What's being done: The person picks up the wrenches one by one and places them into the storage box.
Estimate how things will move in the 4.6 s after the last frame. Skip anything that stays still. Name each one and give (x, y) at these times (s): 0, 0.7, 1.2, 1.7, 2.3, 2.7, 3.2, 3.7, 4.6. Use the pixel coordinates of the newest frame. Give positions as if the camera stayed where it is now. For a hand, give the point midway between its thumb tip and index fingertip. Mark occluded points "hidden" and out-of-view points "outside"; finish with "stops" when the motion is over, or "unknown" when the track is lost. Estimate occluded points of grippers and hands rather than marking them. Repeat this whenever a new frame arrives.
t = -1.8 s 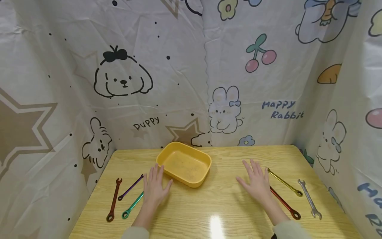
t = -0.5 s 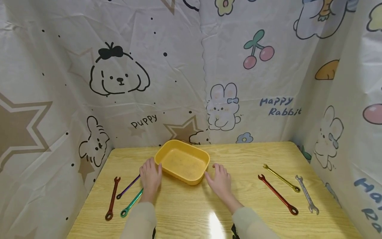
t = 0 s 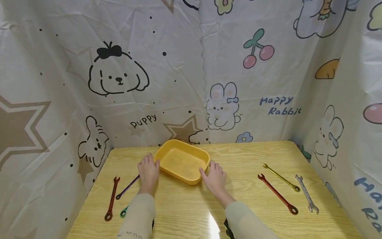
yellow plastic storage box: (182, 162) (182, 162) (183, 162) (183, 163) (185, 165) (187, 166) (188, 168) (190, 171) (194, 174)
left hand: (155, 156) (158, 154) (158, 155) (159, 157) (160, 159) (162, 160) (164, 163) (165, 167) (167, 174)
right hand: (203, 165) (203, 166) (203, 166) (205, 167) (207, 168) (209, 168) (212, 169) (215, 170) unknown

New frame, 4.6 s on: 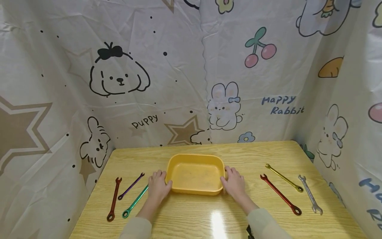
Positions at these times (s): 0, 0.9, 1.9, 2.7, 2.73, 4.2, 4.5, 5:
yellow plastic storage box: (196, 175) (201, 178) (205, 182) (210, 185) stops
left hand: (169, 175) (174, 181) (178, 186) (182, 191) (182, 191) (180, 184) stops

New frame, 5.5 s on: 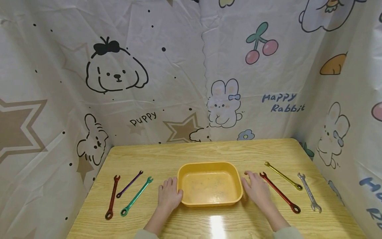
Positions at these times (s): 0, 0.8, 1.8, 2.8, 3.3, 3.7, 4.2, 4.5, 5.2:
right hand: (241, 174) (258, 175) (265, 179) (267, 179) (267, 179) (267, 179) (266, 179) (266, 178) (264, 177)

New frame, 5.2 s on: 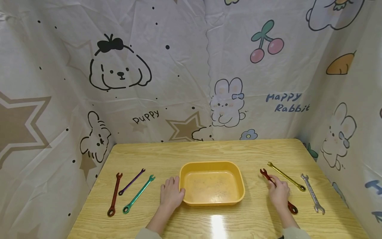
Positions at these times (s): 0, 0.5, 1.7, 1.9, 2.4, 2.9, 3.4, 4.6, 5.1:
shiny red combination wrench: (279, 191) (277, 188) (262, 177) (258, 176) (246, 176) (236, 178) (228, 180) (219, 184) (217, 185)
right hand: (267, 177) (266, 175) (251, 167) (247, 166) (234, 167) (223, 171) (215, 174) (205, 180) (204, 182)

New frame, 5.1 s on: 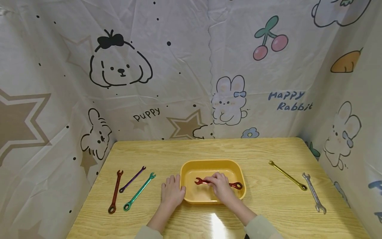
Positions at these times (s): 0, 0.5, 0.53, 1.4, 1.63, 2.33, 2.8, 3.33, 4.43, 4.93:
right hand: (205, 181) (205, 181) (205, 181) (203, 180) (203, 181) (203, 182) (202, 182) (202, 183) (204, 180) (210, 171)

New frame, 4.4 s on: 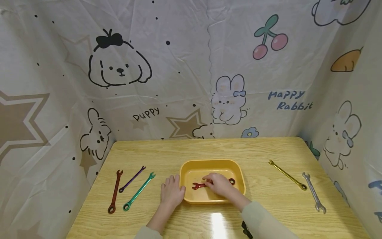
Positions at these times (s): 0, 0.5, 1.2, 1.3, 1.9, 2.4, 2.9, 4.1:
right hand: (203, 180) (210, 171) (229, 162) (232, 162) (246, 162) (256, 162) (265, 162) (274, 165)

